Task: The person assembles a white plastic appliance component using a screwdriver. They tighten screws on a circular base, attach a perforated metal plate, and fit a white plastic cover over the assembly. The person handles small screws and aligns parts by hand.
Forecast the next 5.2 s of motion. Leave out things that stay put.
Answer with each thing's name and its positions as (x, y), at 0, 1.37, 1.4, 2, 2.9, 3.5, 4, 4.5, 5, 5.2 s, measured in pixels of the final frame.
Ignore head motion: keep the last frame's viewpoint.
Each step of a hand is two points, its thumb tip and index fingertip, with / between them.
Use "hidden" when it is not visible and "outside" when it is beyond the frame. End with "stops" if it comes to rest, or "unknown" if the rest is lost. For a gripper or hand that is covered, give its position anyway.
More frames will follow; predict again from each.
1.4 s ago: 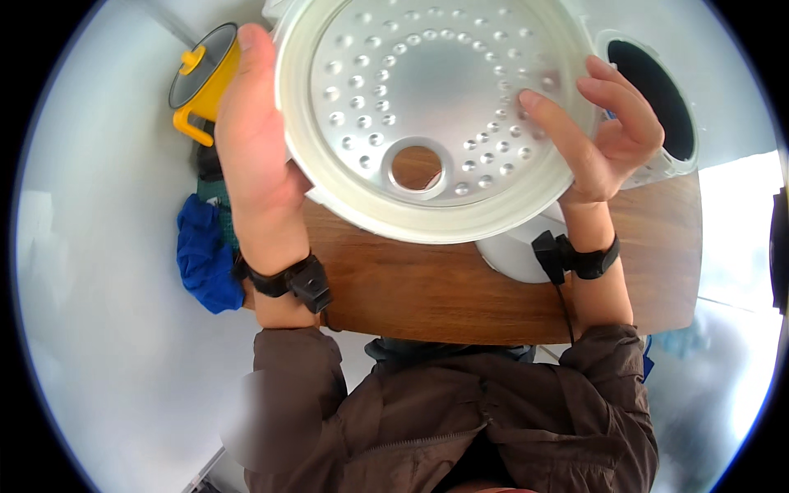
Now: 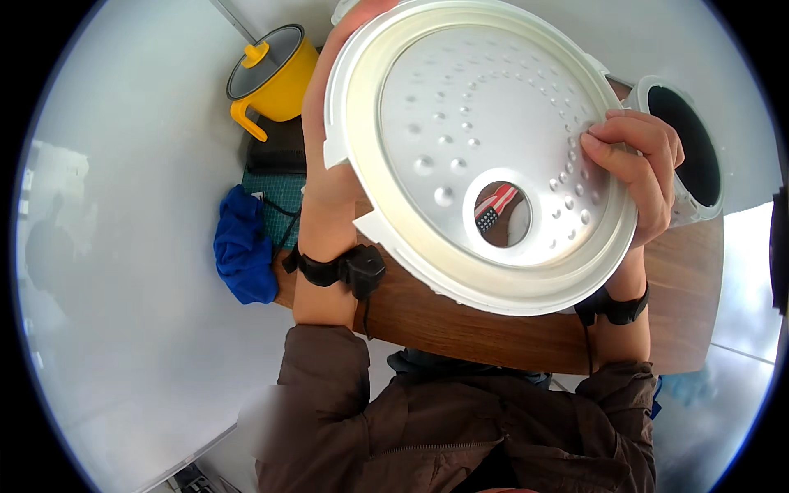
round dimpled metal plate: (496, 142) (505, 95) (506, 95) (511, 99) (519, 96) (531, 96) (530, 96) (533, 98) (540, 114) (531, 105)
white plastic ring frame: (483, 154) (501, 88) (503, 88) (506, 92) (512, 89) (523, 85) (526, 88) (527, 89) (495, 87) (515, 90)
left hand: (331, 93)/(340, 62) (419, 66)/(411, 46) (423, 64)/(415, 45) (447, 73)/(435, 46) (461, 86)/(444, 48) (462, 96)/(443, 47) (464, 103)/(443, 49) (427, 79)/(441, 46) (404, 58)/(453, 43) (412, 59)/(454, 39)
right hand: (570, 173)/(589, 142) (563, 145)/(547, 119) (563, 142)/(546, 119) (560, 129)/(550, 100) (568, 129)/(559, 102) (585, 125)/(573, 95) (582, 118)/(579, 89) (590, 114)/(582, 89) (598, 118)/(575, 91) (588, 114)/(577, 90)

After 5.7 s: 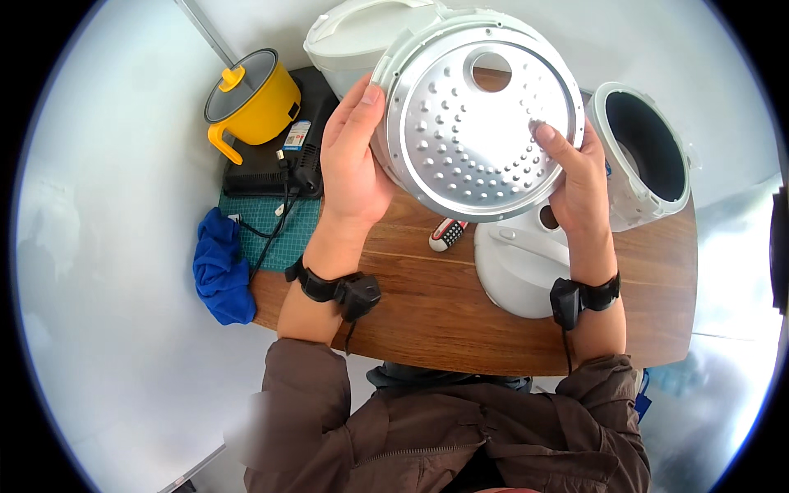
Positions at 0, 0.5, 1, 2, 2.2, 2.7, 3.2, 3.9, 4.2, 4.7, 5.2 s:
round dimpled metal plate: (485, 122) (484, 120) (486, 118) (473, 125) (446, 122) (401, 188) (397, 197) (366, 164) hidden hidden hidden
white plastic ring frame: (476, 111) (476, 110) (478, 112) (469, 122) (441, 117) (395, 187) (396, 197) (396, 194) (400, 194) (408, 195) (412, 196)
white plastic lid cover with handle: (530, 256) (530, 256) (530, 256) (530, 256) (530, 256) (533, 256) (478, 236) (418, 215) (414, 211) (412, 210) (417, 206)
left hand: (366, 86)/(405, 66) (369, 87)/(409, 67) (417, 105)/(416, 72) (417, 108)/(404, 77) (381, 105)/(368, 76) (346, 185)/(337, 158) (374, 197)/(362, 170) (343, 191)/(359, 174) (338, 193)/(359, 178) (328, 192)/(356, 172) (328, 196)/(356, 171)
right hand: (541, 126)/(541, 97) (545, 123)/(542, 96) (549, 117)/(542, 97) (538, 123)/(529, 109) (546, 160)/(552, 134) (546, 254)/(555, 230) (494, 261)/(518, 232) (420, 249)/(448, 219) (419, 249)/(446, 219) (415, 244)/(442, 214) (411, 246)/(440, 216)

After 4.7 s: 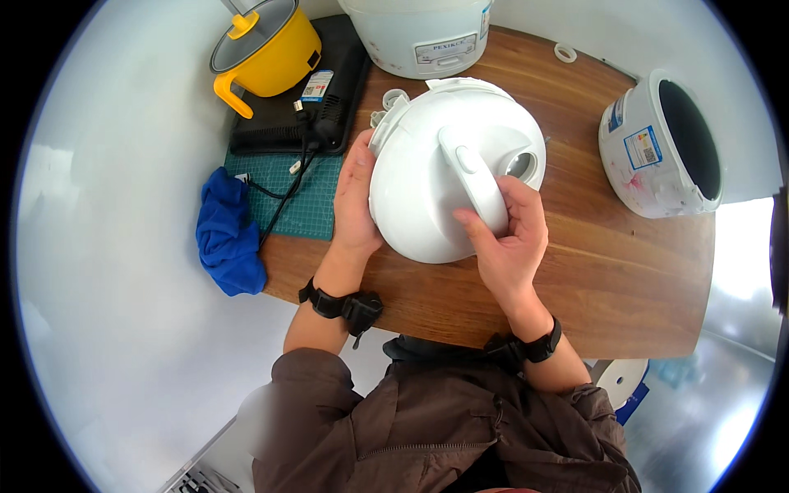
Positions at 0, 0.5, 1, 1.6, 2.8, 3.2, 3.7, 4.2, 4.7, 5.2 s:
round dimpled metal plate: hidden hidden (523, 164) hidden (443, 125) (477, 161) (461, 199) stops
white plastic lid cover with handle: (457, 175) (465, 171) (469, 170) (475, 170) (509, 166) (572, 219) (570, 261) (578, 266) (584, 262) (577, 254)
left hand: (358, 148)/(391, 127) (358, 153)/(391, 126) (351, 156)/(383, 134) (353, 149)/(389, 127) (438, 172)/(415, 130) (412, 150)/(406, 136) (404, 143)/(405, 140) stops
right hand: (457, 213)/(490, 182) (453, 215)/(489, 184) (454, 212)/(486, 183) (458, 210)/(492, 180) (533, 188)/(554, 169) (591, 240)/(605, 211) (583, 280)/(588, 255) (590, 283)/(596, 257) (593, 275)/(600, 251) (538, 193)/(545, 181)

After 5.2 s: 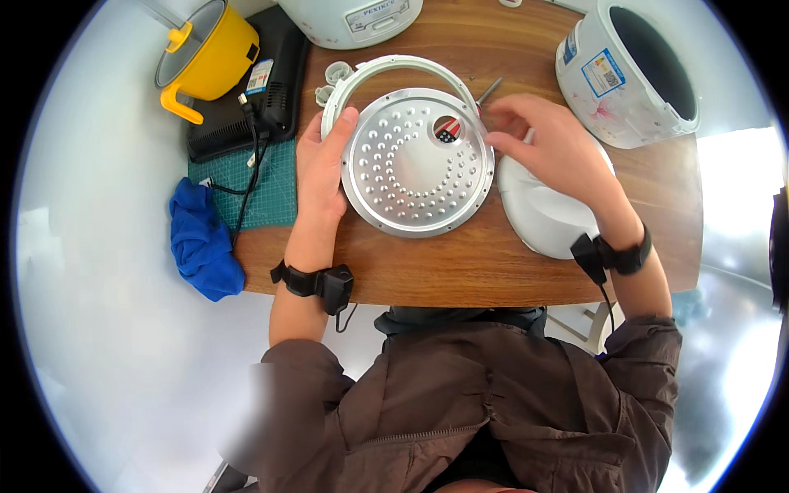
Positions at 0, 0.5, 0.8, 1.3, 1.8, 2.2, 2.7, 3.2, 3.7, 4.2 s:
round dimpled metal plate: (418, 161) (417, 141) (415, 128) (432, 149) (421, 132) (420, 129) (412, 126) stops
left hand: (349, 112)/(352, 109) (322, 114)/(348, 104) (319, 114)/(345, 103) (319, 114)/(348, 101) (316, 113)/(345, 100) (313, 112)/(346, 98) (320, 114)/(346, 99) (359, 122)/(351, 101) (352, 117)/(353, 103) (349, 115)/(357, 107)
right hand: (498, 136)/(504, 123) (486, 108)/(481, 113) (483, 101)/(477, 105) (496, 111)/(494, 118) (489, 97)/(489, 106) (492, 97)/(490, 105) (490, 94)/(485, 101) (491, 91)/(486, 99) (491, 89)/(486, 97) (484, 91)/(481, 97)

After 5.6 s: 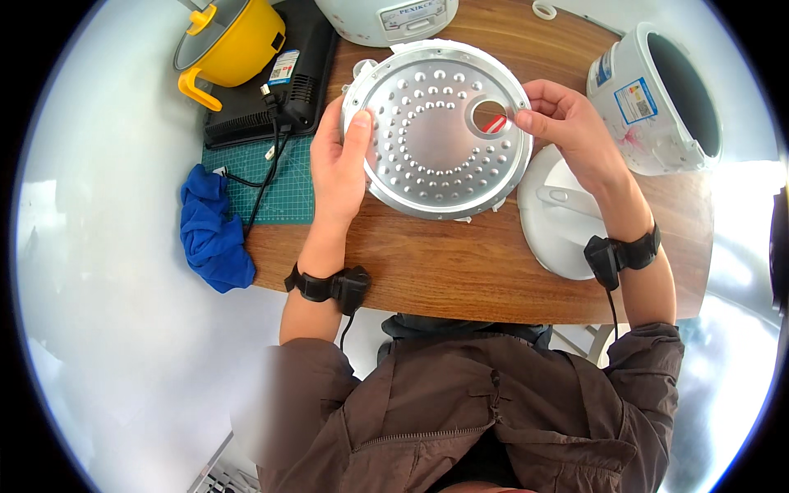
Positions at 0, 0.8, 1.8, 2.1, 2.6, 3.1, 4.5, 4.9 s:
round dimpled metal plate: (439, 133) (438, 132) (430, 124) (430, 119) (429, 121) (430, 118) (446, 111) (446, 102)
white plastic ring frame: (435, 129) (434, 132) (431, 125) (429, 122) (429, 123) (430, 119) (443, 114) (445, 104)
left hand: (363, 113)/(368, 95) (365, 108)/(370, 101) (357, 109)/(362, 99) (354, 109)/(357, 98) (353, 106)/(365, 99) (353, 107)/(359, 96) (394, 120)/(373, 90) (402, 121)/(373, 87)
right hand: (515, 116)/(506, 103) (523, 147)/(495, 108) (507, 135)/(488, 113) (505, 135)/(493, 117) (501, 140)/(470, 114) (482, 137)/(466, 118) (488, 133)/(483, 110) (490, 133)/(485, 110)

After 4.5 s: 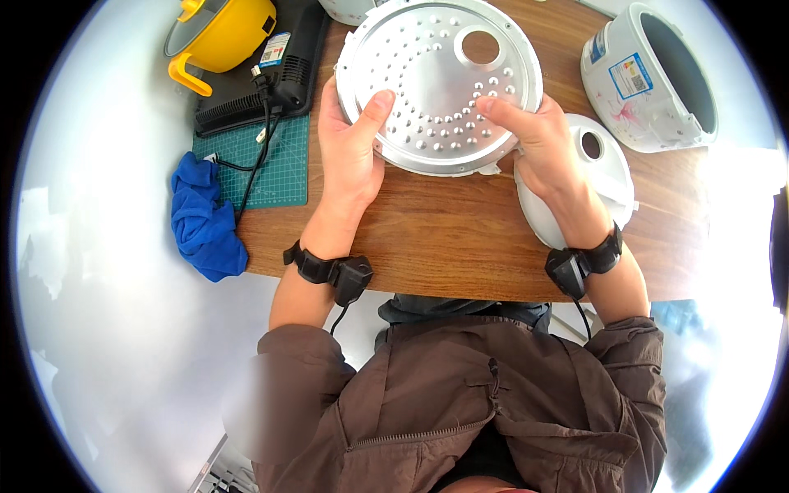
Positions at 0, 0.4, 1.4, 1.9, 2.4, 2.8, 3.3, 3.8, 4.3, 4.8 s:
round dimpled metal plate: (440, 84) (440, 75) (407, 78) (403, 78) (394, 77) (350, 63) (356, 57) (362, 49) (369, 42) (402, 56)
white plastic ring frame: (438, 88) (439, 77) (403, 80) (399, 81) (393, 81) (387, 76) (401, 73) (415, 71) (397, 51) (397, 60)
white plastic lid cover with handle: (576, 182) (576, 182) (576, 182) (575, 183) (521, 124) (441, 84) (408, 69) (428, 68) (462, 85) (566, 182)
left hand: (388, 93)/(365, 66) (396, 94)/(365, 63) (377, 91)/(345, 69) (373, 89)/(341, 70) (376, 87)/(341, 70) (375, 85)/(341, 67) (366, 88)/(342, 63) (383, 101)/(338, 66) (384, 91)/(341, 63) (373, 83)/(337, 62)
right hand: (483, 105)/(477, 84) (485, 104)/(480, 83) (573, 167)/(583, 144) (577, 186)/(588, 168) (542, 127)/(547, 105) (455, 77)/(464, 60) (416, 71)/(429, 49) (424, 109)/(442, 68) (473, 116)/(484, 85) (573, 188)/(575, 168)

